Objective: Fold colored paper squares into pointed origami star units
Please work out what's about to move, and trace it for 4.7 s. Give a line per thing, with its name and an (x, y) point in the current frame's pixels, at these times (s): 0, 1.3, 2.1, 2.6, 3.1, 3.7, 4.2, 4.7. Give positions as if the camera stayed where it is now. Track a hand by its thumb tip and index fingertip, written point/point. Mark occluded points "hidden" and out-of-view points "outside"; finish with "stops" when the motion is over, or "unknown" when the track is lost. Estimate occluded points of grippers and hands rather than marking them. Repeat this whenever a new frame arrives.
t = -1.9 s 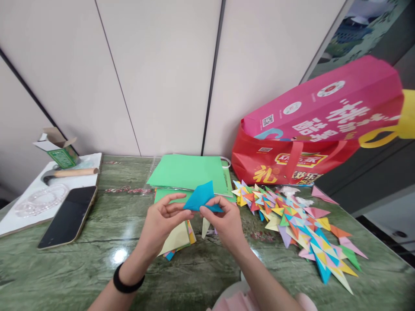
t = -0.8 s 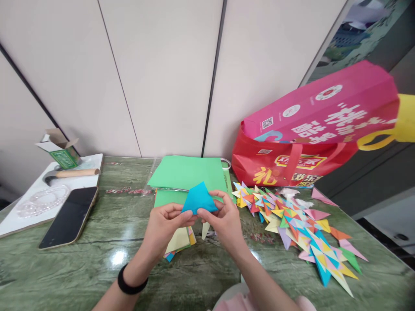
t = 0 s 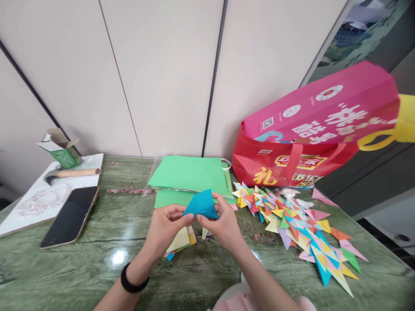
blue origami paper: (202, 204) (187, 204) (194, 220) (195, 218) (194, 217) (196, 223) (193, 234) (198, 229)
left hand: (197, 216)/(193, 214) (183, 214)/(176, 212) (193, 210)/(191, 213) (196, 209)/(193, 210) (195, 207)/(193, 208) (195, 211)/(193, 216) (197, 216)/(193, 226) (198, 214)/(195, 226)
right hand: (197, 217)/(205, 197) (212, 200)/(214, 191) (200, 211)/(198, 209) (201, 207)/(197, 204) (201, 207)/(194, 199) (201, 207)/(194, 203) (196, 218)/(191, 209) (201, 207)/(194, 210)

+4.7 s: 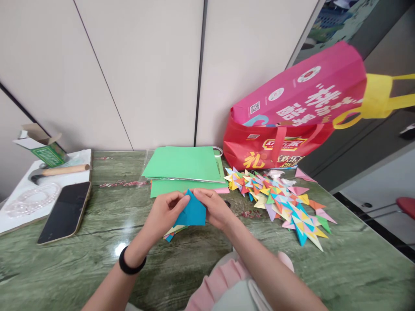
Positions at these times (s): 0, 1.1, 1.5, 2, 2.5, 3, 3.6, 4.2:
blue origami paper: (192, 211) (191, 217) (189, 219) (189, 211) stops
left hand: (191, 198)/(189, 209) (192, 199)/(189, 212) (192, 200)/(189, 212) (196, 205)/(196, 206) (196, 207)/(191, 210) (192, 202)/(190, 207) (191, 201)/(188, 207) (194, 210)/(190, 213)
right hand: (193, 191)/(187, 195) (192, 197)/(191, 203) (191, 199)/(191, 202) (192, 193)/(193, 197) (192, 191)/(192, 199) (190, 198)/(189, 194) (188, 204)/(188, 192) (187, 206)/(186, 195)

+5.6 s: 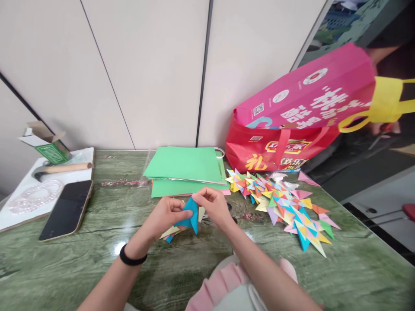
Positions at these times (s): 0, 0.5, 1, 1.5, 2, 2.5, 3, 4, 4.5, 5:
left hand: (196, 214)/(189, 220) (195, 215)/(188, 222) (195, 216)/(187, 221) (193, 214)/(192, 213) (199, 213)/(191, 224) (199, 212)/(190, 224) (196, 205)/(191, 215) (188, 196)/(184, 201) (190, 201)/(184, 200) (190, 201)/(184, 204)
right hand: (192, 195)/(195, 200) (192, 195)/(189, 197) (192, 195)/(192, 199) (190, 195)/(192, 201) (191, 197)/(194, 194) (190, 196)/(190, 198) (189, 197)/(188, 194) (185, 205)/(189, 203) stops

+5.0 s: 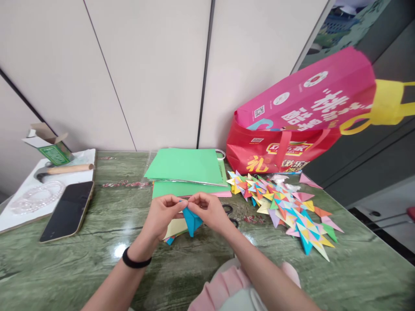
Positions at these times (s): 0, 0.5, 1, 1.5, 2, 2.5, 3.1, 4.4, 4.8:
blue origami paper: (192, 219) (176, 208) (175, 205) (176, 205) (184, 212) (185, 212) (185, 203) (186, 217) (185, 210)
left hand: (191, 203)/(185, 206) (175, 193)/(169, 194) (173, 192)/(169, 192) (176, 192)/(172, 190) (190, 202)/(188, 196) (189, 203)/(187, 194) (184, 201)/(188, 197) (187, 203)/(188, 196) (184, 201)/(186, 199)
right hand: (188, 205)/(189, 205) (193, 206)/(193, 208) (193, 207)/(192, 208) (192, 200)/(192, 201) (188, 203)/(191, 201) (189, 203)/(190, 200) (188, 203)/(191, 202) (190, 202)/(195, 198) (190, 202)/(190, 194)

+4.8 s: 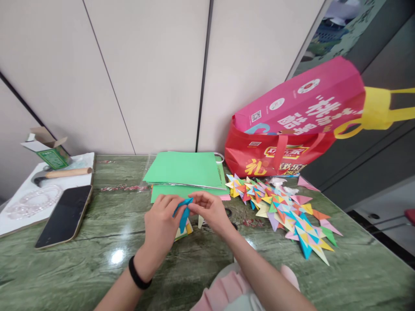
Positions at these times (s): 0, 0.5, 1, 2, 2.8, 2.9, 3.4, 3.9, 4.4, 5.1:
blue origami paper: (184, 213) (185, 213) (184, 215) (184, 221) (188, 225) (187, 224) (184, 213) (182, 211) (184, 208) (187, 202)
right hand: (189, 205)/(189, 198) (189, 206)/(190, 201) (189, 207)/(191, 201) (190, 208)/(193, 204) (190, 208)/(188, 205) (190, 209)/(186, 203) (191, 207)/(187, 204) (189, 214)/(188, 211) (190, 210)/(192, 206) (190, 209)/(192, 204)

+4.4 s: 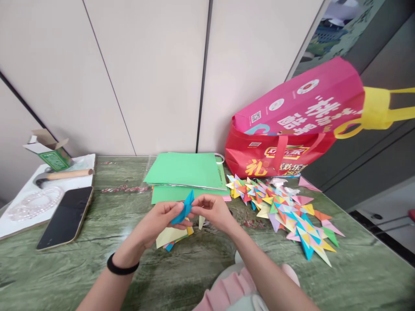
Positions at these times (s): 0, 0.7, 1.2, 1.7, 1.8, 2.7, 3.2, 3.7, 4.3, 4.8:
blue origami paper: (184, 209) (187, 203) (187, 205) (189, 203) (189, 203) (189, 203) (189, 202) (188, 201) (188, 210) (185, 209)
left hand: (188, 205)/(193, 214) (196, 211)/(192, 214) (196, 218)/(195, 213) (193, 206)/(196, 216) (193, 205)/(196, 216) (198, 211)/(195, 215) (193, 214)/(197, 214) (193, 211)/(195, 212) (192, 206)/(192, 215) (189, 206)/(189, 207)
right hand: (190, 211)/(193, 207) (191, 210)/(192, 205) (193, 206)/(189, 203) (193, 205)/(191, 201) (192, 206)/(191, 201) (192, 210)/(191, 204) (194, 206)/(192, 200) (196, 199)/(193, 195) (192, 210)/(190, 202) (187, 218)/(186, 203)

